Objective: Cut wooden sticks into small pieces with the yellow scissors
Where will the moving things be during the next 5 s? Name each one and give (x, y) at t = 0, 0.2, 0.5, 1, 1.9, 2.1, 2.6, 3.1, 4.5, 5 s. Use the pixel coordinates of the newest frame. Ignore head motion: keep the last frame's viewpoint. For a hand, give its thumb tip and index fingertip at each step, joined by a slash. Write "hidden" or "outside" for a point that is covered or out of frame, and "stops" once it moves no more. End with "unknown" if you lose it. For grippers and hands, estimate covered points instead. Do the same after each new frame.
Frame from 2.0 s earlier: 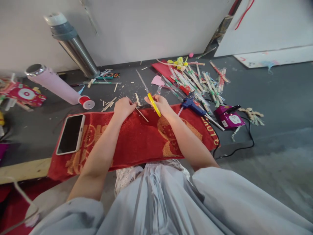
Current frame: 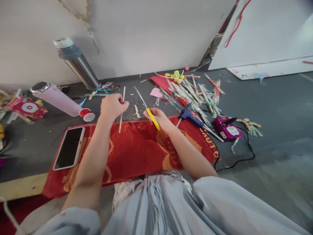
long wooden stick: (122, 110) (123, 104) (125, 105) (129, 107) (128, 109) (128, 108) (127, 109) (127, 109) (111, 106) (109, 109)
left hand: (124, 103)/(122, 106) (124, 103)/(122, 105) (126, 106)/(125, 108) (129, 108)/(129, 110) (136, 103)/(138, 107) (135, 103)/(137, 107) (135, 105)/(134, 111) (136, 105)/(137, 110) (163, 135)/(146, 108) (162, 134)/(143, 109)
right hand: (141, 113)/(147, 116) (143, 111)/(147, 115) (142, 114)/(148, 116) (143, 114)/(150, 116) (143, 115)/(153, 120) (142, 114)/(153, 121) (140, 118)/(147, 120) (139, 119)/(146, 119) (140, 118)/(140, 121) unknown

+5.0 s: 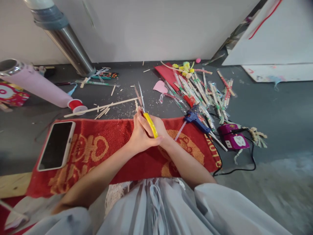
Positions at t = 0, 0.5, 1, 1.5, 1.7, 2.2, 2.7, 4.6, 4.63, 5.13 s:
yellow-handled scissors: (144, 111) (142, 111) (152, 109) (148, 115) (147, 115) (148, 116) (149, 116) (146, 111) stops
long wooden stick: (103, 105) (100, 108) (124, 104) (125, 115) (125, 116) (124, 117) (125, 118) (106, 109) stops
left hand: (165, 140)/(145, 108) (162, 139)/(143, 108) (148, 125)/(146, 113) (133, 115)/(134, 107) (131, 113)/(133, 110) (128, 114)/(134, 107) (130, 116)/(136, 109) (164, 144)/(142, 109) stops

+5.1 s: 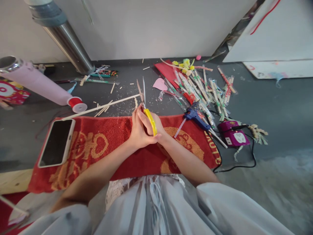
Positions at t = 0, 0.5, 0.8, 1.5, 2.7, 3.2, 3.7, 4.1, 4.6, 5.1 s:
yellow-handled scissors: (145, 107) (146, 106) (148, 107) (152, 105) (151, 110) stops
long wooden stick: (103, 106) (104, 103) (110, 105) (126, 107) (129, 113) stops
left hand: (162, 139)/(142, 105) (160, 139)/(143, 105) (152, 135)/(141, 106) (143, 123)/(147, 112) (131, 110)/(136, 110) (131, 110)/(136, 107) (129, 114)/(136, 107) (131, 112)/(136, 109) (131, 110)/(134, 111) (131, 110)/(134, 114)
right hand: (135, 113)/(136, 120) (135, 114)/(136, 118) (139, 110)/(144, 119) (146, 111)/(153, 109) (143, 117)/(150, 106) (144, 117)/(151, 106) (144, 116)/(150, 108) (144, 116)/(151, 107) (143, 116)/(151, 107) (142, 117)/(151, 106)

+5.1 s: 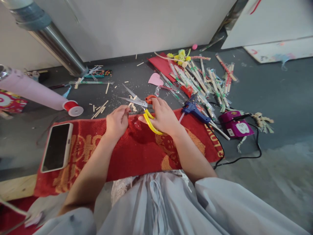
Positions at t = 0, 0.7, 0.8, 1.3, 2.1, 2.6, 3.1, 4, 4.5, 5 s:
left hand: (126, 110)/(130, 113) (128, 110)/(132, 115) (129, 110)/(132, 114) (129, 108)/(134, 108) (128, 110)/(132, 105) (127, 112)/(131, 105) (130, 110)/(131, 107) (130, 109)/(134, 112) (128, 110)/(130, 109) (128, 110)/(132, 114)

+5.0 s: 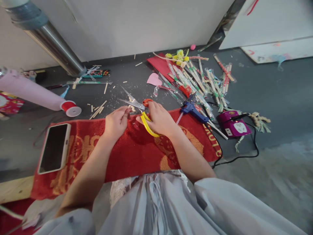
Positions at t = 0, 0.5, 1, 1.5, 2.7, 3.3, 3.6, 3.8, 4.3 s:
right hand: (136, 117)/(143, 107) (135, 117)/(144, 108) (136, 118)/(144, 108) (137, 117)/(145, 109) (137, 118)/(143, 110) (133, 119)/(142, 109) (132, 122)/(142, 108) (134, 119)/(141, 108) (137, 120)/(141, 111)

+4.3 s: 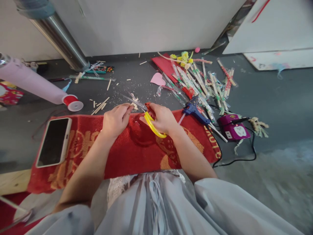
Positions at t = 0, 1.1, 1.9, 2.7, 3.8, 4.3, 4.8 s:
yellow-handled scissors: (146, 112) (145, 110) (146, 111) (145, 112) (142, 104) stops
long wooden stick: (123, 116) (124, 116) (124, 116) (124, 116) hidden hidden (94, 107)
left hand: (130, 109)/(131, 108) (131, 107)/(132, 115) (131, 107)/(134, 112) (130, 109)/(133, 112) (157, 138)/(141, 103) (162, 137)/(141, 102) (161, 136)/(141, 101)

